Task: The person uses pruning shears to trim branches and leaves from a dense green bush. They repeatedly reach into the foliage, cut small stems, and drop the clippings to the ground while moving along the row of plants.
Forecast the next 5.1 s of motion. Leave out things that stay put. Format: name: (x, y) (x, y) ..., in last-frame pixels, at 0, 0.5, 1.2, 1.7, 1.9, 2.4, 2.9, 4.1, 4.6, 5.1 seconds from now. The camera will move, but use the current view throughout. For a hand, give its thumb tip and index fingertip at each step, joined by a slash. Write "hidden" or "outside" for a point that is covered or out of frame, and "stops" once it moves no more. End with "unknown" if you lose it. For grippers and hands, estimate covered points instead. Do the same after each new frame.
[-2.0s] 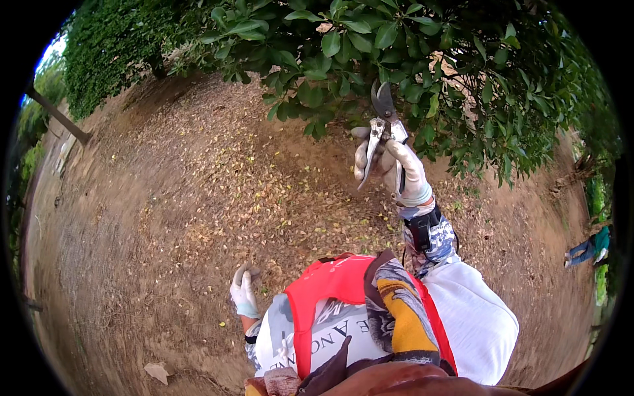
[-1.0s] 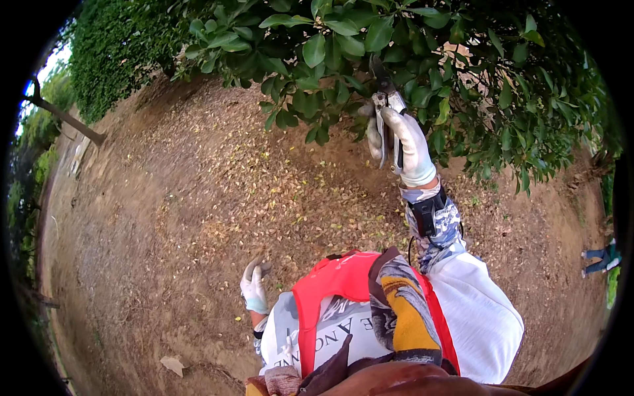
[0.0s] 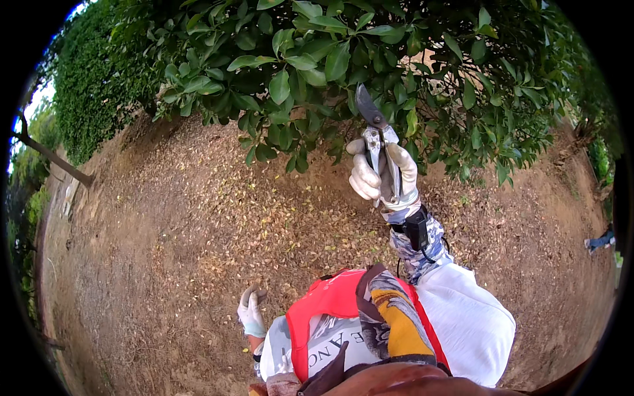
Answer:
silver pruning shears: (380, 137) (417, 137) (407, 101) (410, 90) (410, 94) (388, 94) (387, 79) (427, 103) (461, 127) (465, 109)
left hand: (252, 293)/(254, 285) (256, 282)/(259, 275) (256, 288)/(258, 280) (258, 286)/(259, 278) (258, 286)/(260, 278) (256, 289)/(258, 282) (255, 291)/(257, 284) (257, 287)/(259, 279) (263, 276)/(266, 269) (264, 276)/(266, 268)
right hand: (400, 143)/(350, 147) (441, 148)/(381, 138) (420, 102)/(379, 100) (421, 93)/(386, 95) (418, 100)/(383, 106) (399, 96)/(359, 101) (395, 83)/(359, 89) (445, 109)/(408, 105) (487, 151)/(433, 123) (485, 124)/(442, 98)

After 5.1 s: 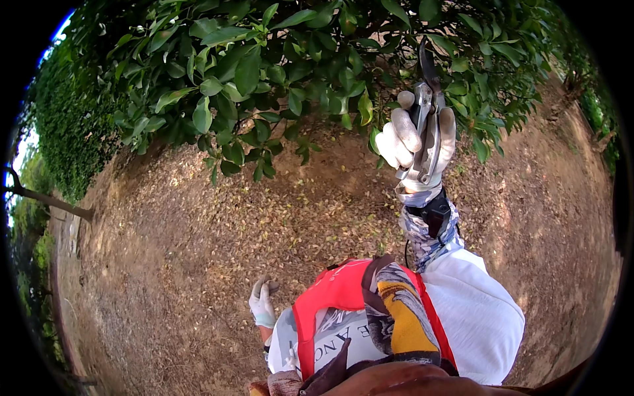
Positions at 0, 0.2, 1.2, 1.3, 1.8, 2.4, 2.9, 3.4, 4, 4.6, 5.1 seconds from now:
silver pruning shears: (430, 100) (429, 97) (429, 105) (433, 109) (414, 182) (267, 213) (217, 225) (168, 191) (146, 158) (147, 148) (141, 149)
left hand: (264, 284)/(265, 276) (264, 285)/(265, 277) (267, 286)/(268, 278) (269, 284)/(270, 276) (269, 287)/(271, 279) (250, 307)/(250, 299) (196, 287)/(198, 281) (185, 280)/(188, 275) (154, 240)/(157, 238) (156, 201)/(161, 199) (155, 182)/(160, 182)
right hand: (457, 112)/(401, 93) (459, 106)/(402, 84) (449, 113)/(415, 114) (453, 121)/(421, 121) (437, 211)/(384, 214) (274, 227)/(276, 214) (221, 233)/(227, 220) (166, 195)/(172, 200) (146, 157)/(145, 167) (148, 146)/(144, 155) (140, 152)/(140, 154)

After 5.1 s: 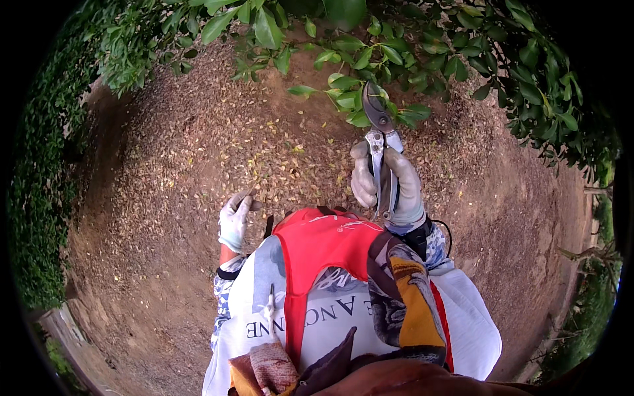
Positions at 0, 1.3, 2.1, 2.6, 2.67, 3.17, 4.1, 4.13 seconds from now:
silver pruning shears: (383, 142) (343, 135) (343, 123) (341, 147) (344, 154) (391, 154) (385, 145) (385, 146)
right hand: (407, 151)/(357, 152) (358, 134)/(329, 139) (354, 117)/(326, 123) (349, 149)/(324, 164) (356, 157)/(328, 170) (403, 160)/(369, 155) (397, 149)/(366, 152) (396, 150)/(366, 153)

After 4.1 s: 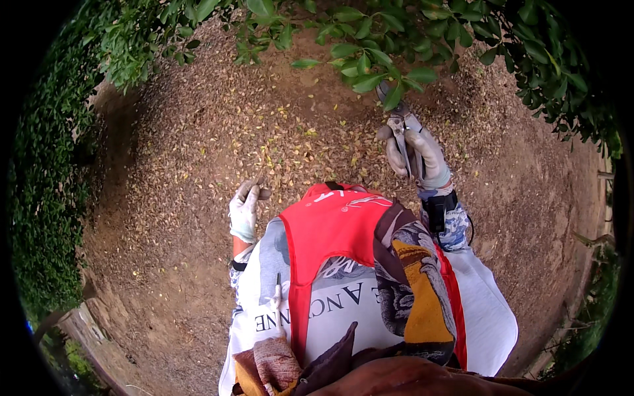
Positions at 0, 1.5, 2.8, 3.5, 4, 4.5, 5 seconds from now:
silver pruning shears: (402, 125) (266, 156) (135, 144) (58, 181) (45, 188) (44, 187) (39, 192)
left hand: (257, 187)/(259, 180) (222, 212)/(224, 205) (141, 219)/(140, 218) (107, 224)/(109, 220) (109, 236)/(111, 233) stops
right hand: (415, 129)/(382, 132) (271, 166)/(276, 174) (136, 148)/(138, 153) (58, 185)/(62, 187) (43, 185)/(46, 192) (43, 187)/(46, 194) (39, 191)/(41, 201)

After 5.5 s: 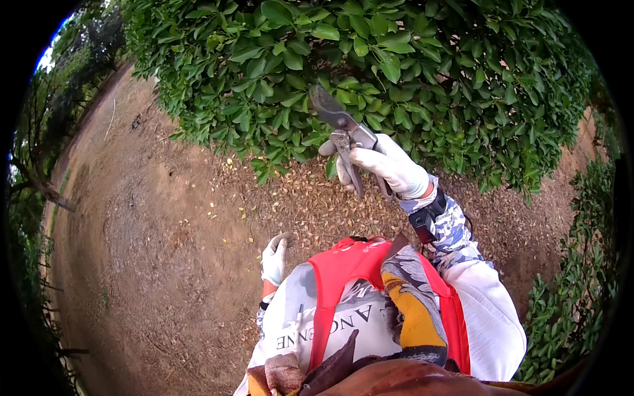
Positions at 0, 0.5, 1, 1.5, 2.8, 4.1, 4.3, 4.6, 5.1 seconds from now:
silver pruning shears: (351, 139) (406, 177) (442, 175) (442, 167) (451, 188) (425, 174) (425, 171) (425, 169) (423, 175)
left hand: (283, 240)/(286, 235) (286, 237)/(290, 233) (292, 233)/(295, 229) stops
right hand: (352, 148)/(329, 150) (407, 187)/(388, 182) (451, 181)/(431, 169) (448, 170)/(423, 166) (454, 194)/(428, 183) (422, 177)/(412, 182) (423, 173)/(413, 178) (423, 172)/(409, 174) (430, 179)/(408, 181)

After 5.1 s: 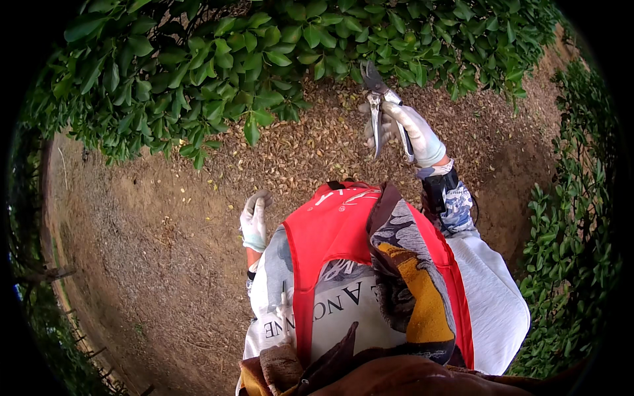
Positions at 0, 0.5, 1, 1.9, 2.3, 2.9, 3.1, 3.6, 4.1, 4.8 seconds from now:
silver pruning shears: (382, 99) (387, 92) (388, 92) (403, 106) (411, 108) (414, 99) (411, 105) (370, 110) (373, 101) (369, 98)
right hand: (392, 103)/(366, 109) (385, 91)/(376, 104) (384, 93)/(376, 103) (409, 110)/(384, 114) (427, 113)/(386, 113) (427, 98)/(391, 95) (424, 108)/(384, 107) (366, 114)/(359, 121) (367, 102)/(365, 113) (359, 94)/(363, 110)

